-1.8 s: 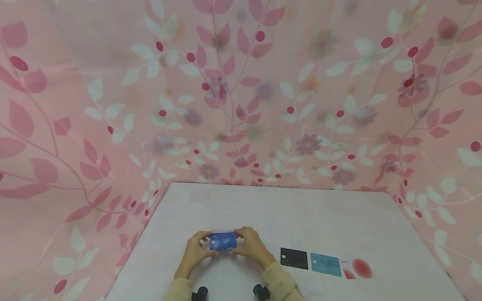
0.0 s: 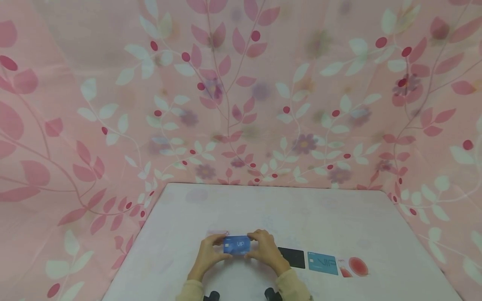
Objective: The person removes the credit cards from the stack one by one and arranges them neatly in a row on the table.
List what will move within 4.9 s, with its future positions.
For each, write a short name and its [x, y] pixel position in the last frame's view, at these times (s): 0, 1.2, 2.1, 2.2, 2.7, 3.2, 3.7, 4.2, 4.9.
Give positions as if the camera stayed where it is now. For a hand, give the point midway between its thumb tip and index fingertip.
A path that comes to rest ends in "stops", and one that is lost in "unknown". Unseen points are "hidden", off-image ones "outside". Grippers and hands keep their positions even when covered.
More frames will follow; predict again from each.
dark blue VIP card: [236, 245] [251, 246] [256, 249] [256, 249] [258, 250] stops
left hand: [227, 246] [242, 249] [247, 251] [247, 251] [249, 252] stops
right hand: [245, 248] [259, 250] [263, 252] [264, 252] [265, 254] [266, 254] [266, 254] stops

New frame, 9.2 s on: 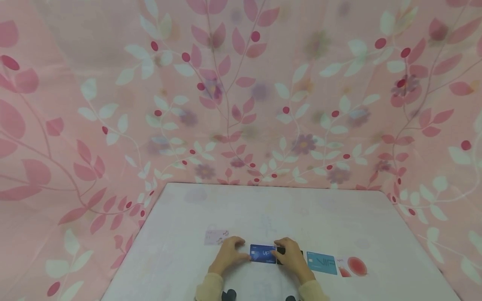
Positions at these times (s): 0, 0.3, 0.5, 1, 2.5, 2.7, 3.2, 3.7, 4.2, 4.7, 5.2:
left hand: [246, 252] [242, 250] [237, 247] [222, 242] [204, 242] [205, 242] [207, 241] [211, 239] [211, 238] [211, 238] [209, 244]
right hand: [271, 250] [266, 250] [262, 249] [249, 243] [218, 237] [216, 240] [217, 241] [219, 238] [221, 240] stops

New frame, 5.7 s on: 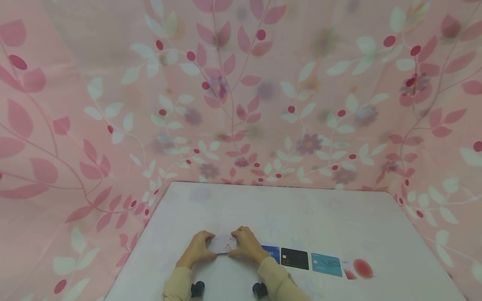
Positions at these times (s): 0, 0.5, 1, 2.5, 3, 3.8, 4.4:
pale lilac patterned card: [223, 243] [227, 244] [234, 243] [245, 249] [244, 250] stops
left hand: [213, 248] [217, 250] [224, 248] [234, 251] [234, 252] stops
right hand: [229, 246] [235, 247] [241, 247] [253, 253] [252, 254] stops

